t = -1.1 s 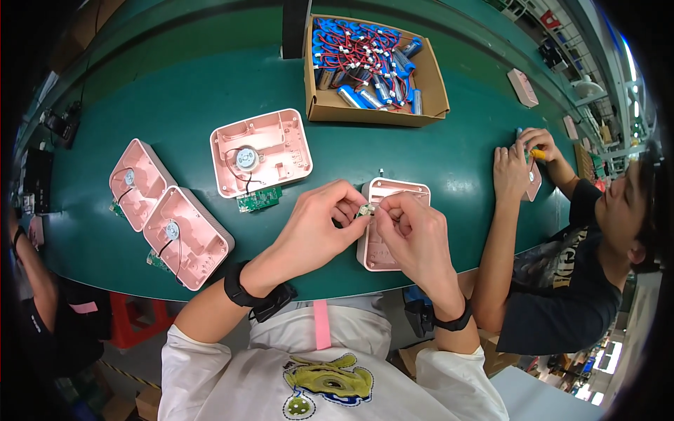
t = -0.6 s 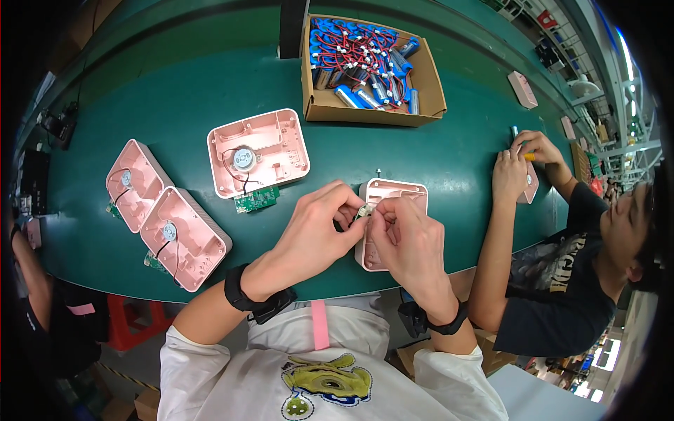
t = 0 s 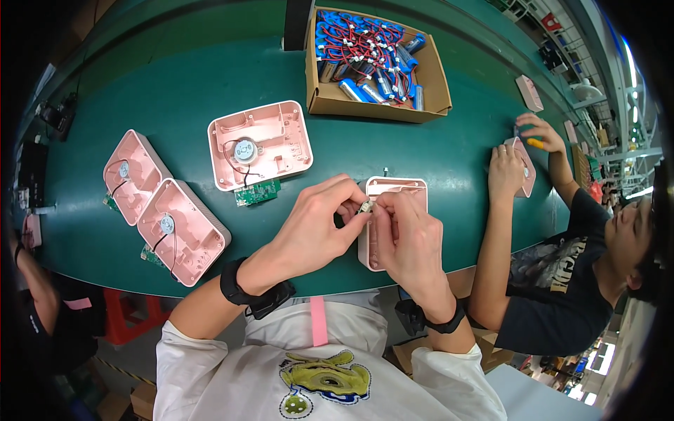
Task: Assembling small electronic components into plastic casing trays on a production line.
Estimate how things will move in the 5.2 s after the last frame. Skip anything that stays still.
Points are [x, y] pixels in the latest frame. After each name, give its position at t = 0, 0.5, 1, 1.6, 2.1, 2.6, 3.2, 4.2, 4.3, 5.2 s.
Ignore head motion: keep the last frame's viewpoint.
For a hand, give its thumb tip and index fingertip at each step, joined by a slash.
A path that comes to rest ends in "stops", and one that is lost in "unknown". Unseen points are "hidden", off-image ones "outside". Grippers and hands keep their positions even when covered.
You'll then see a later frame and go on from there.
blue battery with red lead: hidden hidden hidden [411, 65] [441, 115] [411, 192] [402, 177] [401, 186] [398, 186] [384, 187]
small green circuit board: [364, 207] [353, 204] [342, 196] [346, 194] [336, 197] [339, 196] [348, 196] [358, 202] [359, 203] [372, 246]
left hand: [364, 216]/[362, 204] [355, 214]/[355, 203] [348, 204]/[348, 193] [354, 204]/[351, 192] [346, 206]/[343, 195] [350, 206]/[349, 192] [353, 208]/[353, 192] [358, 212]/[359, 199] [358, 214]/[360, 200] [373, 240]/[368, 235]
right hand: [377, 207]/[383, 206] [372, 207]/[379, 205] [391, 155]/[395, 153] [421, 66]/[417, 61] [487, 87]/[477, 73] [442, 165]/[438, 155] [395, 204]/[401, 194] [378, 210]/[381, 206] [377, 211]/[379, 207] [358, 262]/[413, 206]

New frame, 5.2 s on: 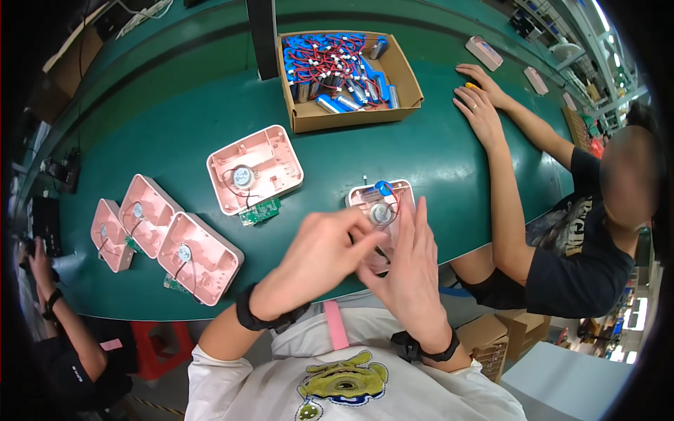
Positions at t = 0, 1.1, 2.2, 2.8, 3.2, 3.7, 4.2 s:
pink plastic casing with speaker: [383, 225] [455, 159] stops
pink plastic casing with speaker: [255, 169] [350, 218] [381, 231] stops
blue battery with red lead: [376, 192] [449, 132] [449, 132] [449, 132] [449, 132] [449, 132] hidden
small green circuit board: [377, 248] [455, 174] [455, 174] [455, 174] [455, 174] [455, 174] hidden
small green circuit board: [260, 212] [311, 215] [348, 195] [355, 200] [355, 201] [357, 201] [350, 202]
left hand: [373, 242]/[368, 238] [317, 243]/[334, 241] [349, 204]/[348, 194] [357, 207]/[351, 197] stops
right hand: [365, 265]/[405, 204] [364, 207]/[347, 181] [400, 197]/[397, 192] [372, 204]/[378, 200] [371, 203]/[376, 199] [370, 200]/[373, 196] [386, 101]/[384, 98]

